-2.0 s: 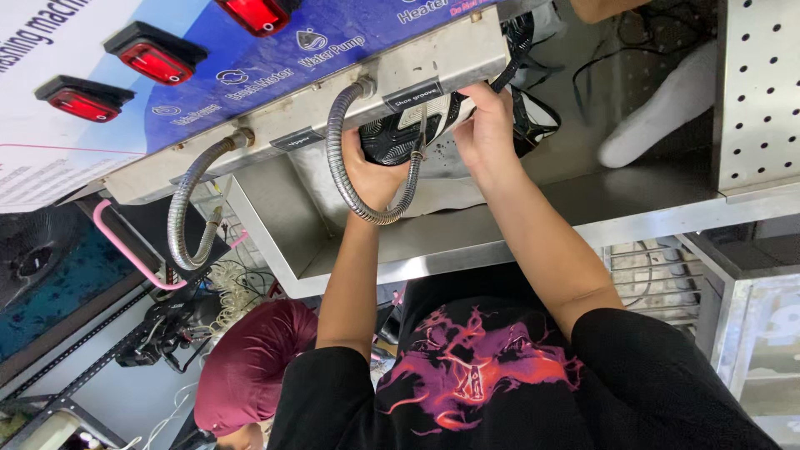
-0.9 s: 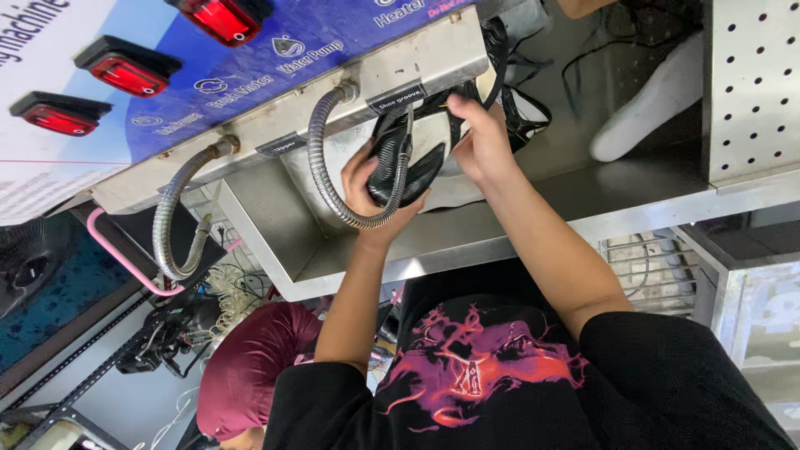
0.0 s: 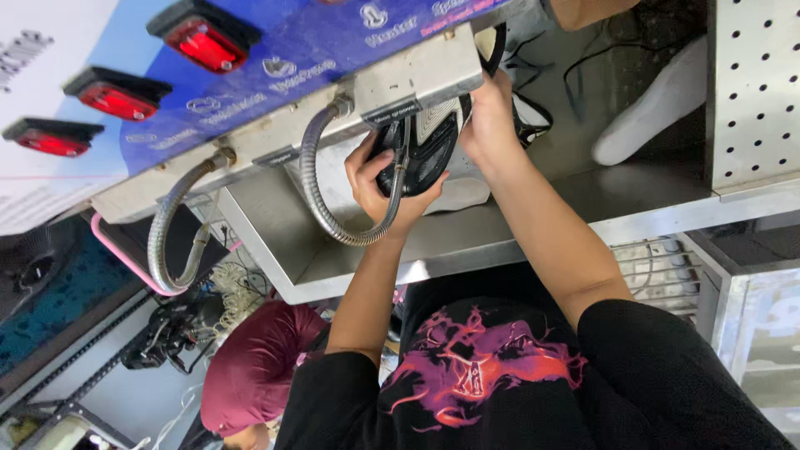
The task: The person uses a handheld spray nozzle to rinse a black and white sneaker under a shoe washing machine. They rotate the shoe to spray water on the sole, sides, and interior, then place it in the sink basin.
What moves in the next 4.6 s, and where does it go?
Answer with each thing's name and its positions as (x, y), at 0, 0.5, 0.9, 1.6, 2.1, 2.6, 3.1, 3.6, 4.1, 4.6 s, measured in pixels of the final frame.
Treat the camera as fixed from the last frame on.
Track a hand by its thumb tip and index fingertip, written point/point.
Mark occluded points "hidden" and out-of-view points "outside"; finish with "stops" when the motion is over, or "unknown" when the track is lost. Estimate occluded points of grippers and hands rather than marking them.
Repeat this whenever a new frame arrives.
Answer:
black and white sneaker: (435, 125) (432, 126) (465, 138) (537, 170) (559, 189) (536, 141) (470, 144) (459, 128) (468, 130) (469, 116)
left hand: (444, 170)/(387, 155) (441, 177)/(380, 160) (442, 210)/(405, 186) (444, 263)/(481, 222) (468, 281)/(501, 239) (514, 247)/(485, 202) (445, 127)/(441, 95) (421, 95)/(407, 63) (452, 94)/(434, 66) (413, 67)/(439, 56)
right hand: (463, 67)/(448, 51) (460, 73)/(449, 59) (480, 143)/(471, 115) (542, 211)/(542, 157) (552, 239)/(560, 160) (602, 89)/(543, 80) (500, 84)/(459, 101) (465, 145)/(477, 80) (469, 145)/(486, 64) (473, 126)/(493, 56)

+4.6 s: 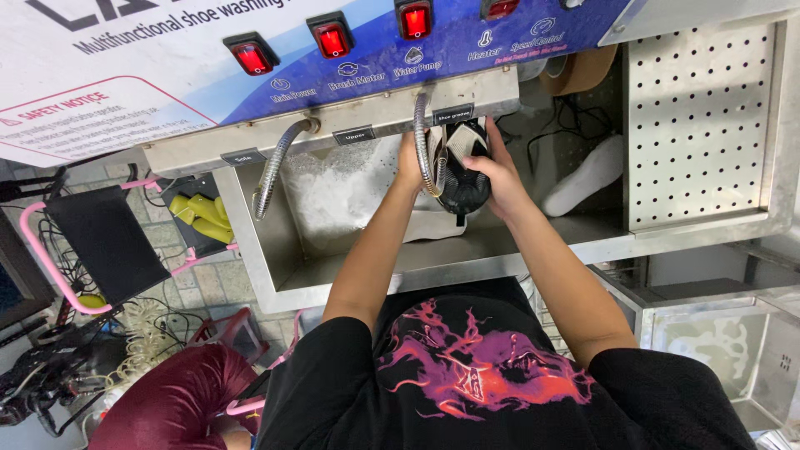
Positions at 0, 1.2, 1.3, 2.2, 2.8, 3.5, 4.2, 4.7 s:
black and white sneaker: (460, 160) (444, 152) (445, 154) (444, 156) (453, 173) (452, 154) (443, 157) (445, 162)
left hand: (419, 118)/(438, 114) (407, 105)/(425, 99) (405, 110)/(419, 102) (405, 125)/(414, 115) (421, 154)/(404, 132) (424, 115)/(445, 111) (409, 125)/(428, 121) (409, 117)/(414, 113)
right hand: (469, 162)/(483, 119) (425, 179)/(470, 123) (424, 182)/(472, 124) (422, 186)/(472, 128) (440, 224)/(478, 162) (427, 171)/(481, 123) (418, 172)/(466, 128) (417, 178)/(473, 133)

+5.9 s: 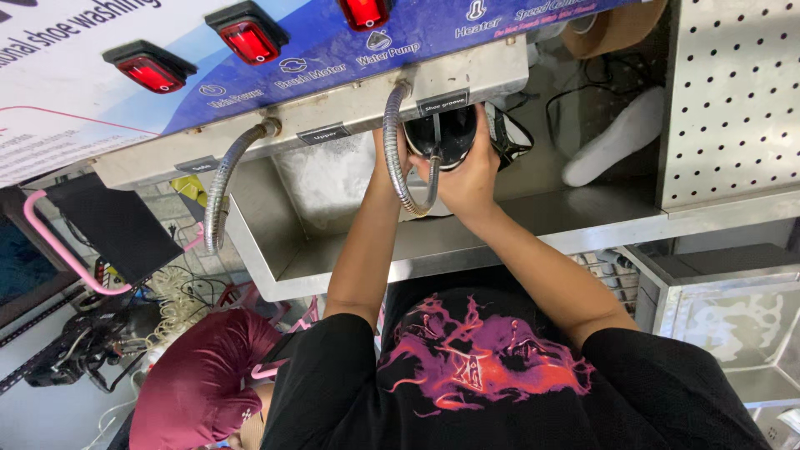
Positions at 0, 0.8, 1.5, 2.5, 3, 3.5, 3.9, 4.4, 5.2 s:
black and white sneaker: (440, 132) (460, 132) (452, 128) (435, 125) (434, 133) (428, 134) (428, 138) (445, 130) (443, 131)
left hand: (390, 92)/(411, 82) (390, 85)/(405, 75) (374, 86)/(385, 76) (372, 80)/(384, 71) (371, 89)/(386, 79) (365, 93)/(381, 84) (360, 99)/(390, 89) (384, 79)/(400, 66) (381, 86)/(403, 75)
right hand: (412, 159)/(476, 100) (450, 169)/(492, 100) (433, 141)/(469, 93) (405, 134)/(451, 103) (412, 158)/(474, 105) (404, 156)/(469, 105) (409, 166)/(470, 119) (427, 152)/(484, 97) (434, 157)/(481, 99)

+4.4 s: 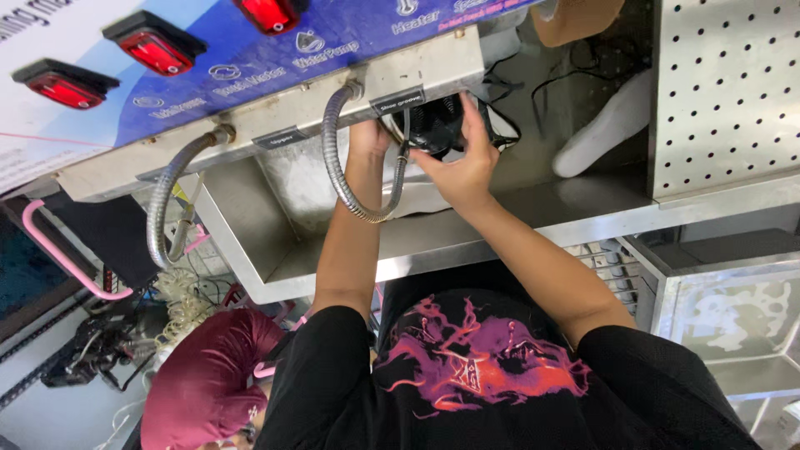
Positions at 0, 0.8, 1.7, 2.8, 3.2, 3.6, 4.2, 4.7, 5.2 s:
black and white sneaker: (428, 125) (426, 126) (393, 136) (384, 133) (383, 130) (367, 135) (365, 134) (363, 131) (372, 128)
left hand: (365, 74)/(381, 60) (362, 82)/(385, 69) (324, 175)/(335, 143) (311, 155)/(324, 134) (313, 147)/(313, 134) (292, 155)/(293, 136) (295, 147)/(306, 123) (292, 141)/(313, 123) (299, 139)/(319, 113)
right hand: (408, 149)/(461, 90) (414, 154)/(459, 92) (442, 161)/(463, 83) (421, 129)/(428, 77) (424, 124)/(428, 80) (398, 128)/(401, 93) (386, 124)/(398, 82) (375, 114)/(394, 73) (399, 106)/(413, 69)

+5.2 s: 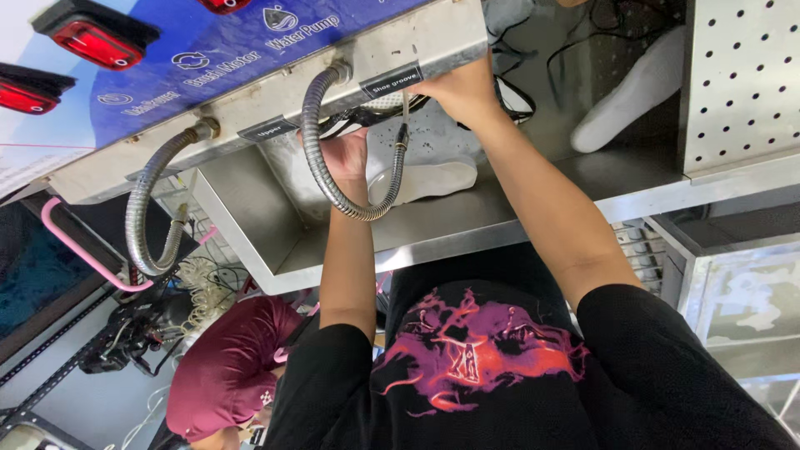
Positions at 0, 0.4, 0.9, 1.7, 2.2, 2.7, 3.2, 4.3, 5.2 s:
black and white sneaker: (375, 110) (377, 112) (374, 114) (399, 116) (377, 120) (378, 122) (379, 117) (353, 127) (382, 121)
left hand: (300, 126)/(319, 96) (297, 131)/(314, 108) (286, 120)/(311, 92) (316, 135)/(330, 117) (274, 124)/(286, 100) (277, 131)/(286, 105) (272, 114)/(295, 82) (253, 135)/(263, 108) (305, 147)/(299, 127)
right hand: (401, 84)/(415, 42) (395, 85)/(416, 43) (406, 71)/(427, 39) (442, 115)/(465, 41) (416, 88)/(429, 55) (406, 90)/(412, 58) (414, 93)/(430, 49) (380, 112)/(391, 72) (437, 110)/(437, 64)

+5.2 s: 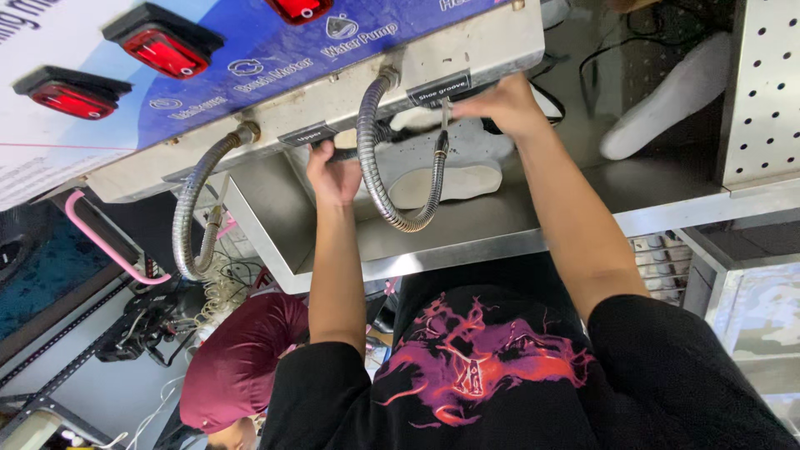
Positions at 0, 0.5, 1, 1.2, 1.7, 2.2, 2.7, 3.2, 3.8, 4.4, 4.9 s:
black and white sneaker: (406, 122) (397, 119) (374, 134) (400, 130) (419, 142) (411, 144) (411, 150) (409, 145) (413, 166) (438, 147) (411, 141)
left hand: (328, 148)/(323, 127) (321, 142)/(322, 117) (295, 156)/(298, 132) (336, 153)/(328, 129) (405, 214)/(373, 153) (413, 205)/(387, 148) (410, 223)/(371, 160) (410, 221)/(367, 155) (404, 255)/(366, 180) (435, 234)/(388, 171) (416, 208)/(375, 161)
right hand: (463, 113)/(465, 66) (463, 51)/(460, 31) (405, 116)/(415, 70) (432, 135)/(441, 75) (480, 82)/(472, 49) (470, 13)/(445, 6) (456, 29)/(450, 12) (460, 26)/(450, 14) (479, 60)/(459, 56) (499, 51)/(480, 59) (464, 36)/(458, 26)

